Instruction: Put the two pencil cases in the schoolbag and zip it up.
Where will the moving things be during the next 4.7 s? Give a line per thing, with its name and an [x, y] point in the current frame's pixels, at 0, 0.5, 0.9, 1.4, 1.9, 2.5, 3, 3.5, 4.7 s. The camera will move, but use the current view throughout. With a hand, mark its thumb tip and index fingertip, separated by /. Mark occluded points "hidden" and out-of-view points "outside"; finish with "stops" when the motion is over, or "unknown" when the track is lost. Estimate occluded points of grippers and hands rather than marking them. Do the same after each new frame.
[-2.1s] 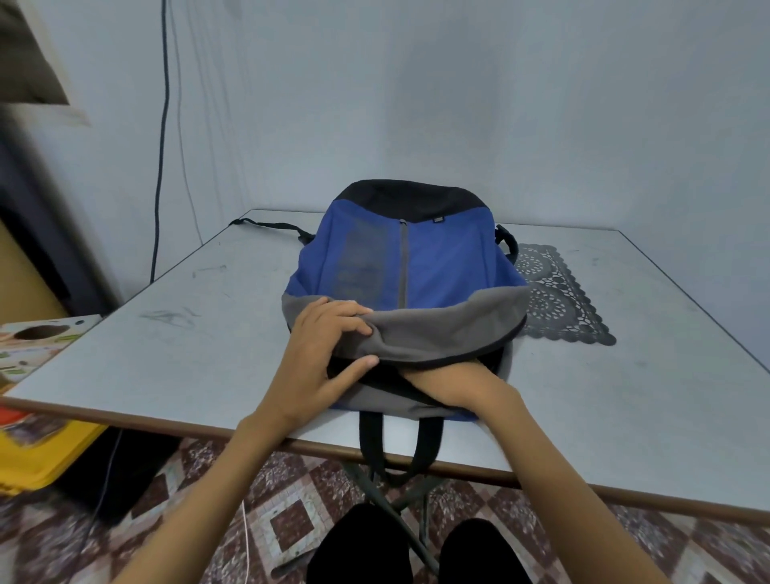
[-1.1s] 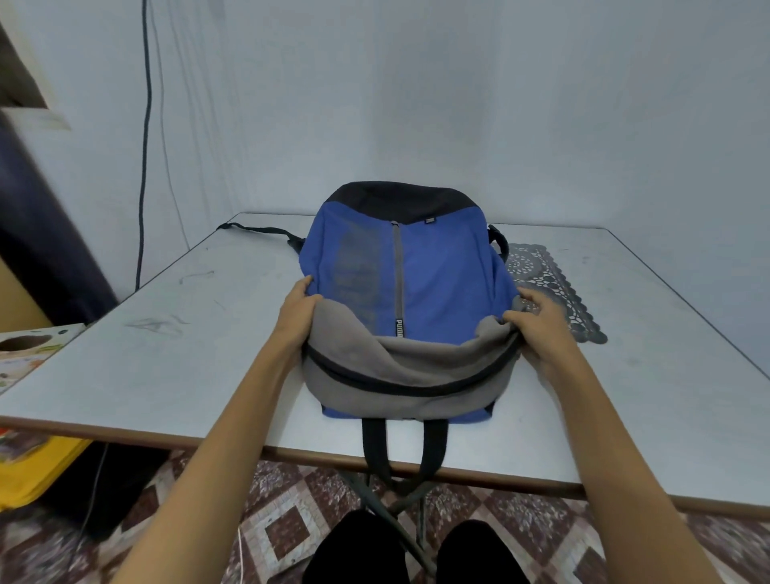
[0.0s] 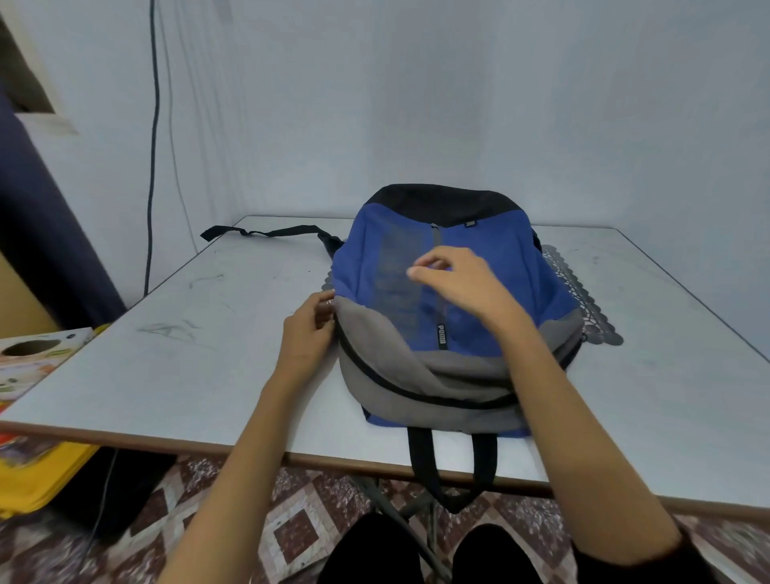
left hand: [327, 323]/[336, 297] [329, 321]/[323, 299] [331, 333]/[326, 314] [337, 379]/[325, 365] [332, 383]/[320, 374] [319, 360]/[312, 366] [339, 346]/[339, 355] [338, 348]/[334, 357] [367, 362]/[358, 397]
right hand: [411, 269]/[416, 274] [334, 304]/[357, 302] [341, 306]/[354, 305] [343, 303]/[361, 302] [334, 298]/[345, 285] [351, 376]/[343, 377] [357, 375]/[350, 382] [386, 377]/[386, 394] [416, 401]/[422, 400]

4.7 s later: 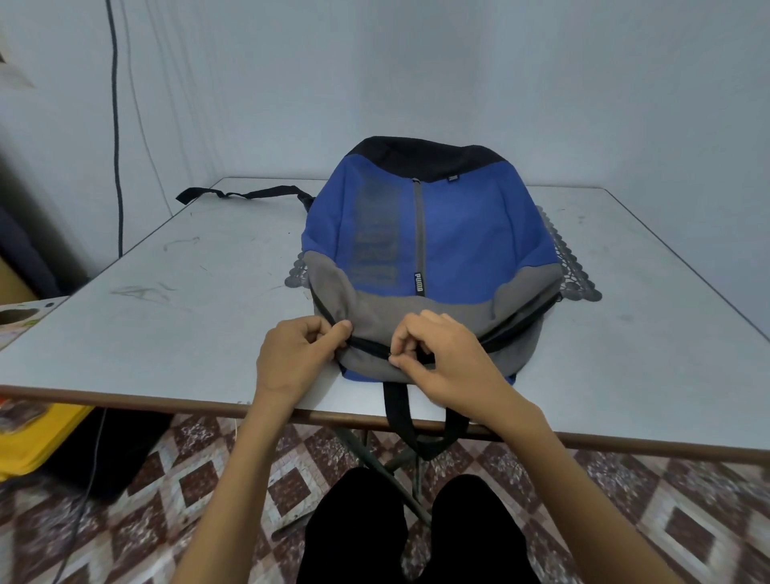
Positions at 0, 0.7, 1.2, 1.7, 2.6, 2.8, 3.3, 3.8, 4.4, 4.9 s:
left hand: [346, 320]/[336, 354] [346, 318]/[321, 340] [446, 358]/[438, 350] [438, 364]/[432, 362] [483, 331]/[467, 338] [483, 334]/[468, 343] [483, 340]/[468, 347] [485, 343]/[469, 350] [344, 248]/[331, 231] [321, 254]/[333, 235]
right hand: [393, 356]/[399, 355] [447, 360]/[454, 362] [454, 361]/[459, 362] [493, 344]/[505, 348] [491, 335]/[497, 330] [514, 324]/[527, 321] [553, 283]/[562, 275] [543, 277]/[554, 270] [531, 241]/[542, 278] [523, 265]/[514, 251]

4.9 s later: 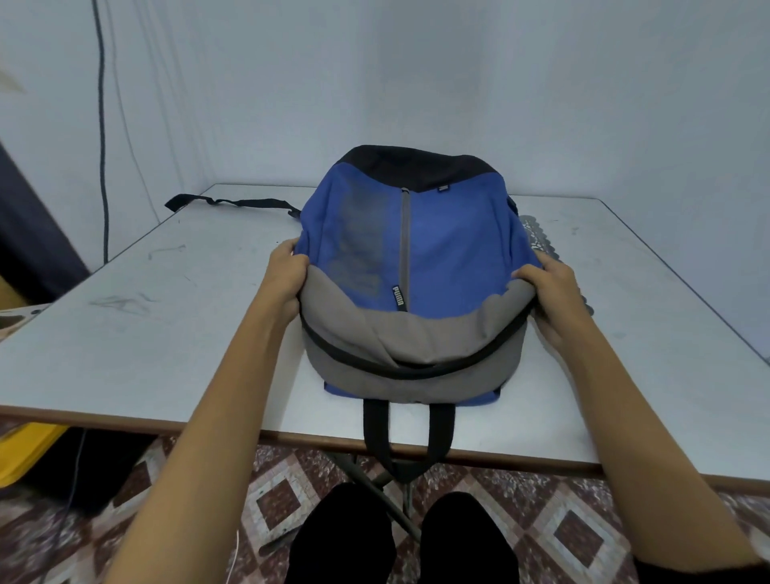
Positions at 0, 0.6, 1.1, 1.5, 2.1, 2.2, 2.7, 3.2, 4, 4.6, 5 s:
blue, gray and black backpack: [409, 271] [409, 274] [407, 282] [407, 285] [407, 283] [407, 282] [404, 281] [404, 288] [406, 284] [406, 286] [395, 281]
left hand: [307, 265]/[320, 246] [292, 261]/[289, 257] [292, 207]/[296, 210] [319, 199]/[323, 206] [328, 176]/[329, 168] [327, 170]/[329, 164] [310, 158]/[310, 145] [310, 203]/[298, 192] [333, 190]/[326, 217] [340, 207]/[353, 212] [324, 209]/[342, 208]
right hand: [513, 278]/[504, 264] [511, 274]/[519, 267] [499, 283]/[518, 258] [495, 285]/[512, 249] [492, 284]/[509, 249] [492, 284]/[509, 249] [492, 284]/[509, 251] [495, 285]/[509, 252] [485, 274]/[504, 258] [476, 222]/[477, 229] [478, 219]/[466, 221]

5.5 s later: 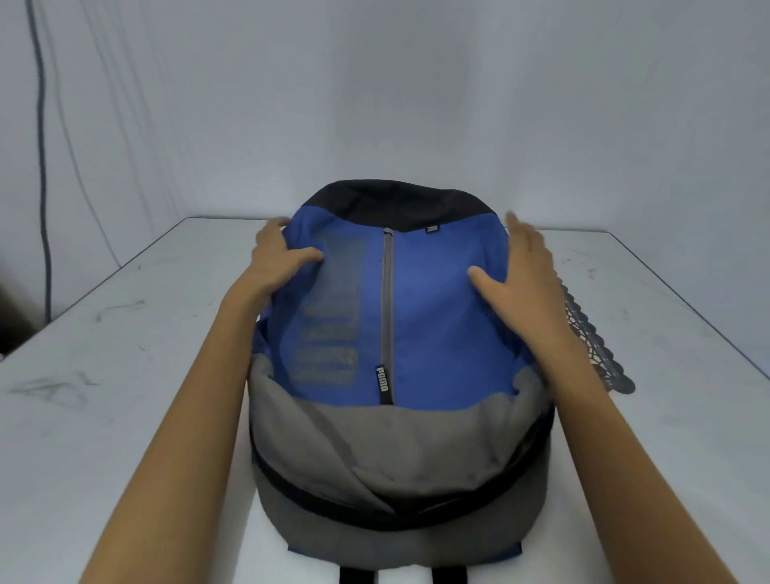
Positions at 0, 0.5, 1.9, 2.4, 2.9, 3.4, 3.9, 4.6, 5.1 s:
blue, gray and black backpack: [392, 347] [397, 336] [399, 358] [395, 373] [398, 379] [398, 370] [399, 372] [399, 347] [402, 327]
left hand: [328, 245]/[290, 222] [377, 286]/[339, 243] [362, 483]/[347, 459] [335, 425]/[331, 421] [327, 445]/[324, 419] [291, 491]/[315, 475] [297, 516]/[315, 516] [359, 375]/[339, 310] [365, 356]/[346, 302]
right hand: [470, 264]/[512, 208] [396, 338]/[417, 264] [425, 469]/[435, 469] [433, 466]/[446, 428] [480, 403]/[462, 383] [466, 498]/[470, 506] [465, 522]/[459, 521] [416, 390]/[433, 315] [419, 371]/[437, 316]

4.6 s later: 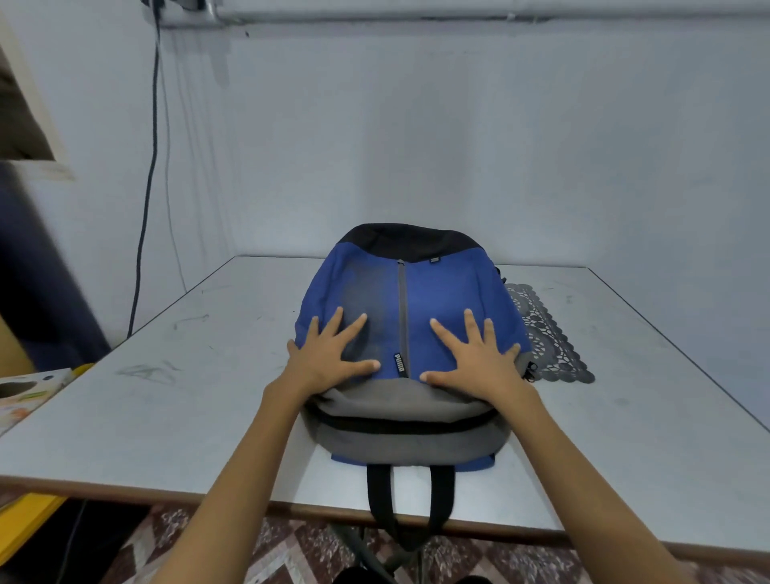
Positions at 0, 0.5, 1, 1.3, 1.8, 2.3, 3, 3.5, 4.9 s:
blue, gray and black backpack: [408, 342] [411, 330] [411, 327] [411, 328] [409, 327] [412, 326] [411, 327] [411, 324] [412, 332]
left hand: [377, 363]/[362, 316] [382, 351]/[368, 313] [381, 348]/[367, 313] [379, 347]/[366, 320] [323, 337]/[298, 338] [326, 335]/[328, 338] [326, 332]/[303, 333] [316, 341]/[316, 330] [373, 402]/[351, 346]
right hand: [421, 372]/[434, 319] [423, 361]/[438, 323] [428, 354]/[442, 322] [431, 355]/[445, 323] [502, 332]/[522, 328] [505, 337]/[503, 324] [494, 330]/[516, 344] [503, 342]/[499, 329] [449, 416]/[448, 362]

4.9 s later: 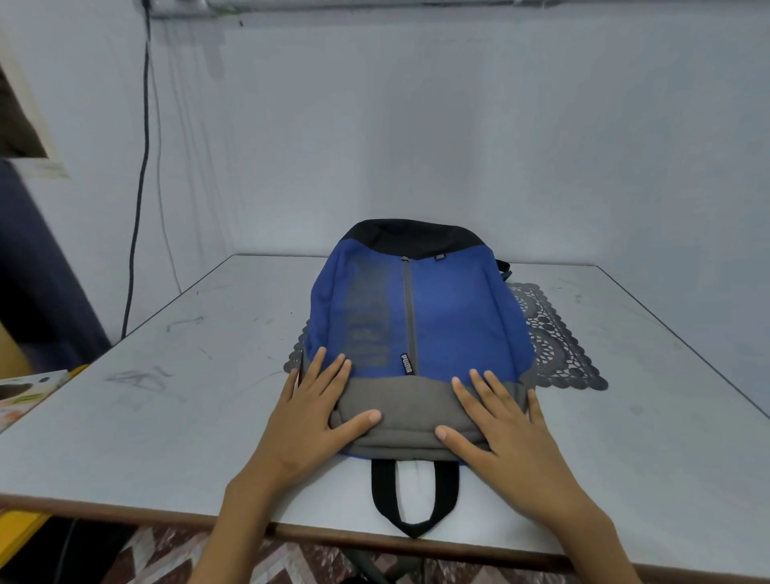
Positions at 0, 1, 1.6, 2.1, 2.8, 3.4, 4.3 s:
left hand: [372, 415]/[349, 352] [373, 430]/[345, 362] [371, 425]/[348, 364] [371, 422]/[353, 364] [368, 425]/[352, 364] [373, 425]/[352, 364] [371, 426]/[357, 369]
right hand: [454, 433]/[453, 370] [457, 446]/[457, 381] [458, 446]/[453, 383] [456, 450]/[453, 386] [447, 448]/[450, 386] [448, 444]/[453, 386] [457, 452]/[456, 387]

